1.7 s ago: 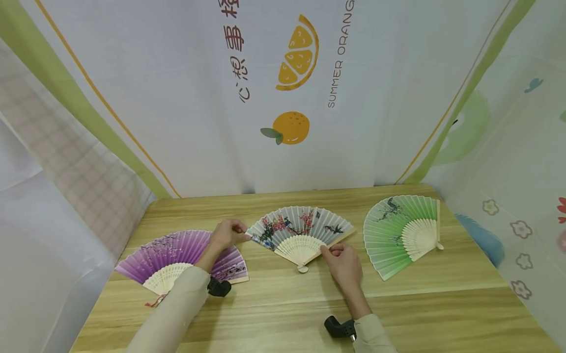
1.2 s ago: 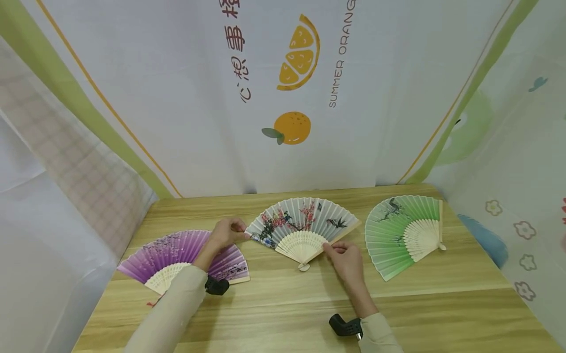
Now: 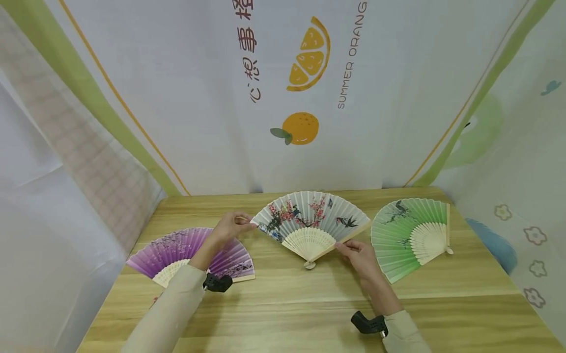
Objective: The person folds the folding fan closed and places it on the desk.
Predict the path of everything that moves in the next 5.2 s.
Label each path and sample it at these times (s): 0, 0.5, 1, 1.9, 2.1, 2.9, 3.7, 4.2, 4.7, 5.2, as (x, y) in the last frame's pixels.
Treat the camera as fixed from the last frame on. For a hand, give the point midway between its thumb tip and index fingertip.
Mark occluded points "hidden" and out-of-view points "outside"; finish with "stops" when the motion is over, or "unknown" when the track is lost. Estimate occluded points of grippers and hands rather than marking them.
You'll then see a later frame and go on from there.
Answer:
grey floral folding fan: (310, 223) (310, 209) (308, 204) (305, 206) (305, 207) (306, 210) (305, 213) (304, 216) stops
left hand: (250, 225) (248, 213) (246, 205) (251, 203) (253, 202) (261, 199) (268, 198) (275, 197) (279, 197) (283, 196)
right hand: (334, 247) (336, 234) (332, 228) (325, 226) (325, 226) (322, 226) (317, 227) (313, 228) (310, 229) (308, 230)

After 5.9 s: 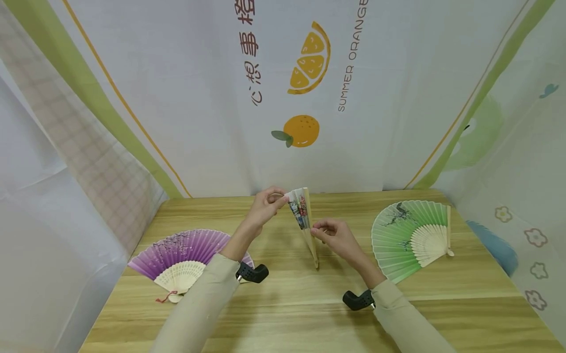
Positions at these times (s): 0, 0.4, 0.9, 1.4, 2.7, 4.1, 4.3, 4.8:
grey floral folding fan: (303, 223) (304, 226) (306, 229) (306, 230) (305, 236) (306, 242) (305, 242) (306, 237)
left hand: (284, 198) (284, 199) (287, 199) (288, 199) (286, 201) (293, 206) (295, 209) (299, 225)
right hand: (308, 231) (307, 234) (308, 235) (307, 236) (303, 237) (301, 247) stops

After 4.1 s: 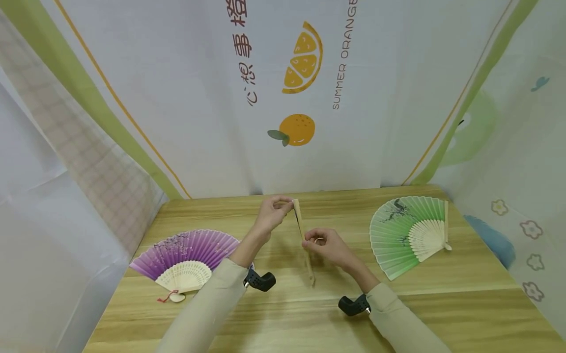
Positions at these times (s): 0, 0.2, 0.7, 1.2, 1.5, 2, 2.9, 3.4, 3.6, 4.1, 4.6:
grey floral folding fan: (303, 239) (302, 240) (304, 235) (304, 235) (304, 234) (304, 237) (304, 239) (304, 243) (304, 244) (303, 247) (303, 252)
left hand: (290, 204) (292, 207) (296, 223) (297, 223) (295, 224) (295, 225) (295, 234) (296, 238) (295, 238) (295, 243) (294, 245)

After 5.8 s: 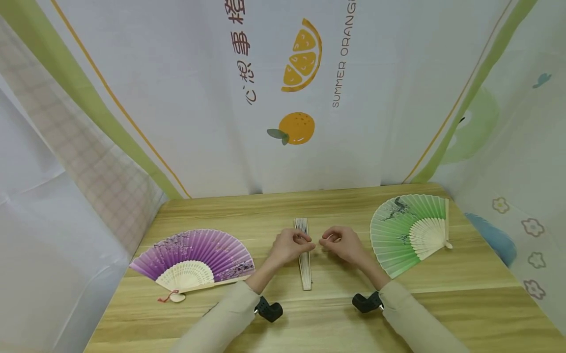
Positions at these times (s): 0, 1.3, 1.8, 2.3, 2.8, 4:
left hand: (309, 245) (356, 269) (368, 278) (375, 284) (381, 283) (386, 279)
right hand: (318, 241) (384, 222) (406, 220) (421, 221) (427, 216) (435, 213)

